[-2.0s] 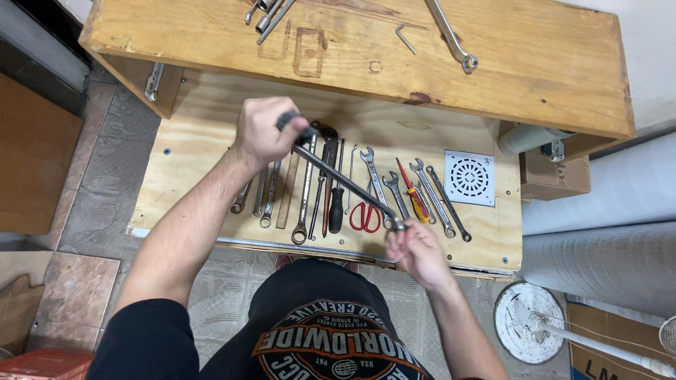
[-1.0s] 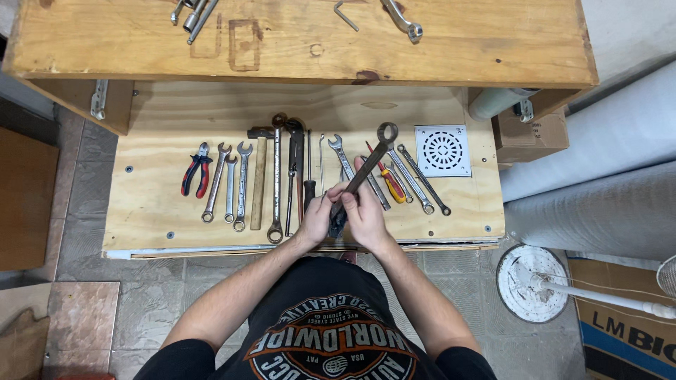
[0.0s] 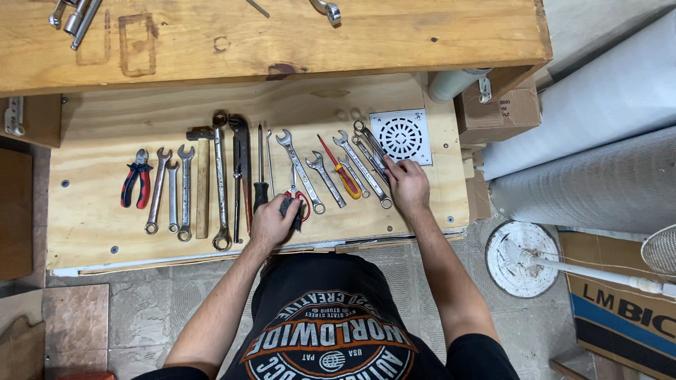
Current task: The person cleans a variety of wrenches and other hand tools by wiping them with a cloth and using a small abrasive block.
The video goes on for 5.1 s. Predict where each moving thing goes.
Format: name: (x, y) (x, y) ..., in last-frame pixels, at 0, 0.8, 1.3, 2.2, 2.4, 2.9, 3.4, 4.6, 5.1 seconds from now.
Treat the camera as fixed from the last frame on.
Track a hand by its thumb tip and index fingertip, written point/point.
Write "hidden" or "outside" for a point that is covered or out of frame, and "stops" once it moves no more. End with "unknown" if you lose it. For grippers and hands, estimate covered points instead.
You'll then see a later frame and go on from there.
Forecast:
dark box-end wrench: (381, 155) (387, 169) stops
gray cloth: (293, 210) (255, 191) (215, 205) (232, 238) (231, 231) (232, 231) (235, 202) (251, 183) (229, 228)
long hex key: (90, 18) (90, 18) (90, 18) (90, 18) (90, 18) outside (90, 29) (220, 209) (211, 227)
left hand: (297, 202)/(289, 208) (221, 179)/(246, 165) (206, 210)/(199, 182) (228, 218)/(233, 212) (204, 170)/(213, 169) (120, 39)/(97, 33) (98, 73)/(88, 74) (210, 227)/(215, 222) (197, 224)/(192, 229)
right hand: (385, 170)/(384, 157) (278, 199)/(280, 172) (228, 200)/(236, 178) (239, 225)/(237, 221) (239, 222)/(240, 212) (239, 225)/(241, 213) (253, 199)/(256, 193) (250, 170)/(260, 160) (209, 207)/(216, 216)

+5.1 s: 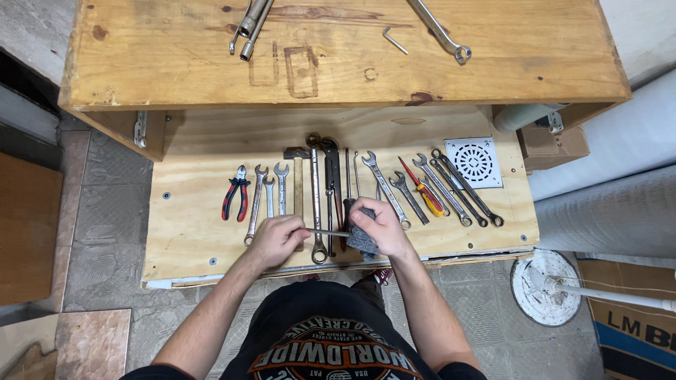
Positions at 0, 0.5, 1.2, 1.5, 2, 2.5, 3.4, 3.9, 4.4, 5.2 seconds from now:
gray cloth: (362, 232) (362, 210) (374, 206) (379, 191) (360, 188) (363, 186) (328, 251) (324, 248) (335, 247) (337, 245)
long hex key: (333, 233) (343, 227) (346, 211) (342, 179) (343, 199) (349, 209) (285, 185) (276, 186) (240, 173) (231, 179)
left hand: (310, 232)/(301, 237) (332, 234)/(322, 261) (326, 224)/(327, 239) (322, 208)/(332, 210) (334, 212)/(338, 207) (340, 226)/(348, 228) (263, 159)/(267, 156) (277, 187)/(282, 176) (242, 190)/(240, 184) (230, 193)/(232, 189)
right hand: (346, 211)/(346, 221) (358, 195)/(369, 194) (375, 181)/(374, 185) (409, 167)/(384, 165) (367, 160)/(366, 156) (375, 155)/(363, 158) (312, 229)/(312, 234) (310, 224)/(308, 232) (322, 226)/(324, 230) (326, 223)/(325, 228)

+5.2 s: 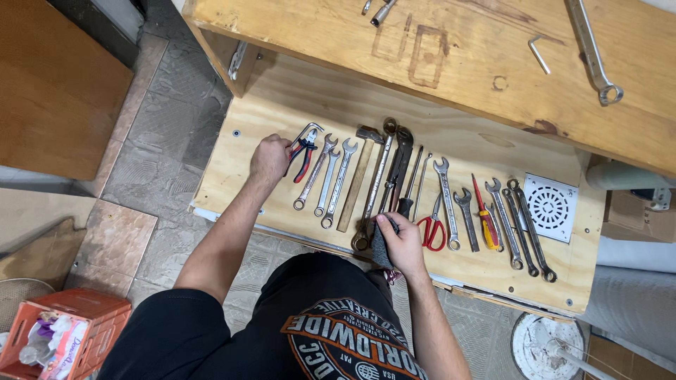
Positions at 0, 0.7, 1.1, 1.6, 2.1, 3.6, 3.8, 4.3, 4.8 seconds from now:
gray cloth: (381, 242) (419, 260) (458, 272) (505, 242) (488, 248) (464, 251) (462, 252) (448, 261) (433, 256)
long hex key: (298, 138) (293, 154) stops
small hex key: (539, 55) (539, 55) (537, 74) (529, 210) (479, 237) (470, 226) (463, 231) (457, 226) (422, 226)
left hand: (291, 150)/(293, 147) (511, 110)/(512, 109) (529, 64)/(522, 62) (516, 207)/(533, 195) (473, 237)/(468, 234) (462, 218)/(466, 212) (455, 230)/(460, 221) (443, 218)/(444, 215) (416, 220)/(419, 212)
right hand: (379, 217)/(374, 220) (428, 230)/(417, 231) (471, 244)/(458, 244) (543, 224)/(521, 217) (489, 230)/(495, 221) (454, 232)/(453, 227) (457, 229)/(454, 231) (441, 244)/(437, 241) (419, 227)/(418, 242)

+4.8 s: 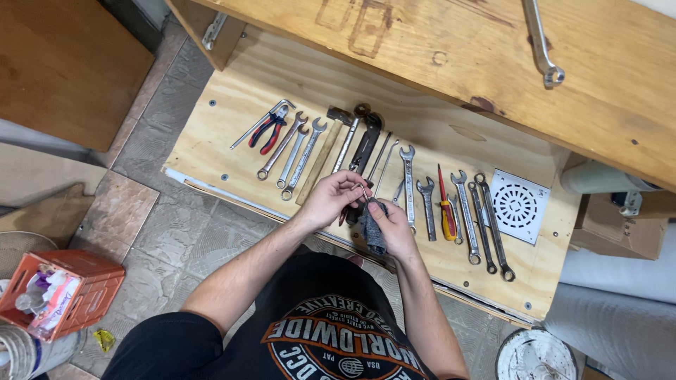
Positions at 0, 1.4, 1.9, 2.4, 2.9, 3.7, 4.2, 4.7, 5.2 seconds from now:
gray cloth: (375, 226) (310, 206) (341, 205) (414, 244) (439, 250) (455, 144) (413, 197) (414, 176) (394, 189)
small hex key: (364, 193) (263, 119) (256, 118) stops
large silver box-end wrench: (536, 30) (536, 30) (536, 30) (536, 30) (516, 9) (409, 161) (354, 185) (372, 202) (379, 200)
left hand: (362, 189)/(367, 183) (266, 124)/(268, 118) (343, 138)/(348, 135) (523, 97)/(526, 99) (535, 61)/(525, 63) (362, 183)/(376, 181) (307, 187)/(304, 200) (343, 216)/(340, 231) (347, 222)/(345, 238)
right hand: (365, 197)/(362, 211) (308, 182)/(308, 194) (343, 181)/(339, 189) (430, 220)/(419, 227) (460, 227)/(449, 234) (506, 148)/(478, 116) (398, 174)/(411, 173) (447, 159)/(432, 163) (425, 179)/(412, 182)

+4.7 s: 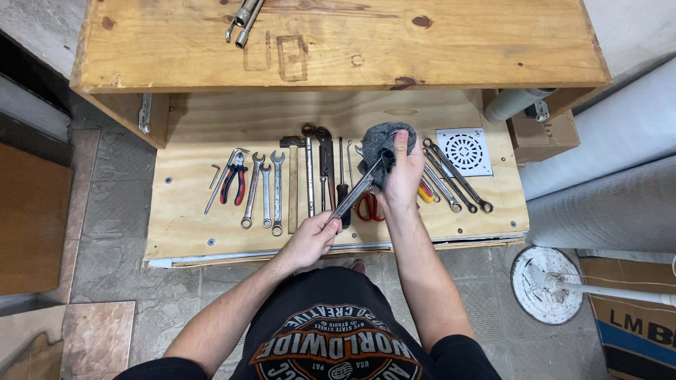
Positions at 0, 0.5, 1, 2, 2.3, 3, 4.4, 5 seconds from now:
gray cloth: (382, 151) (369, 173) (351, 194) (350, 189) (350, 191) (357, 163) (411, 193) (441, 153)
large silver box-end wrench: (357, 191) (360, 190) (370, 173) (369, 163) (372, 159) (362, 182) (341, 171) (350, 169)
left hand: (337, 219)/(340, 233) (342, 222)/(347, 236) (344, 215)/(345, 230) (350, 207)/(352, 220) (348, 208)/(352, 221) (330, 191)/(334, 194) (290, 152)/(270, 147) (288, 167)/(276, 174)
right hand: (401, 126)/(391, 134) (389, 153)/(380, 161) (365, 178)/(356, 192) (357, 172)/(354, 183) (361, 171)/(356, 186) (354, 141)/(356, 158) (404, 195)/(419, 187) (420, 136)/(450, 155)

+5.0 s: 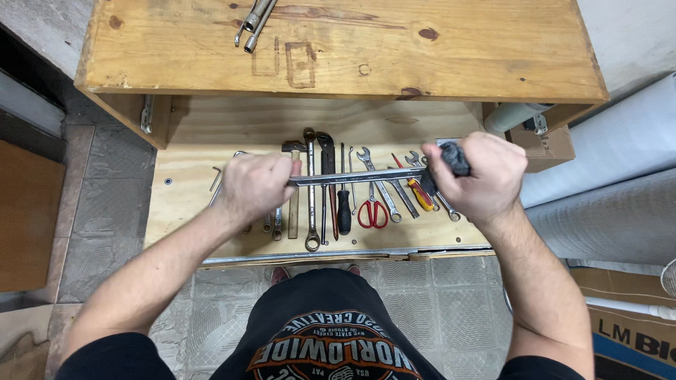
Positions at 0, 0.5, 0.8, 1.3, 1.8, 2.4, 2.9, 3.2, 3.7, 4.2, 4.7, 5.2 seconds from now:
gray cloth: (449, 164) (373, 147) (429, 134) (388, 215) (321, 239) (296, 242) (283, 238) (282, 237) (287, 231) (322, 220) (367, 219) (400, 183)
large silver box-end wrench: (359, 177) (385, 216) (381, 191) (338, 189) (313, 173) (265, 185) (213, 178) (205, 179) (204, 177) (210, 173) stops
T-handle socket wrench: (263, 20) (263, 20) (263, 20) (263, 20) (263, 20) (263, 20) (263, 20) (263, 20) (263, 20) (263, 20) outside outside
left hand: (294, 172)/(282, 178) (408, 224)/(393, 241) (363, 213)/(354, 223) (312, 184)/(301, 155) (333, 194)/(303, 159) (273, 201)/(268, 178) (223, 192)/(217, 172) (216, 190)/(210, 172) (220, 187)/(211, 171) (301, 157)/(301, 158) (272, 46)/(258, 39) (287, 56)/(290, 61)
right hand: (429, 146)/(458, 166) (350, 123)/(374, 146) (418, 109)/(437, 136) (377, 212)/(398, 216) (322, 223)/(331, 227) (288, 234)/(300, 237) (275, 229)/(288, 231) (273, 227)/(287, 232) (280, 222)/(291, 226) (316, 205)/(317, 213) (363, 203)/(365, 214) (421, 164)/(401, 159)

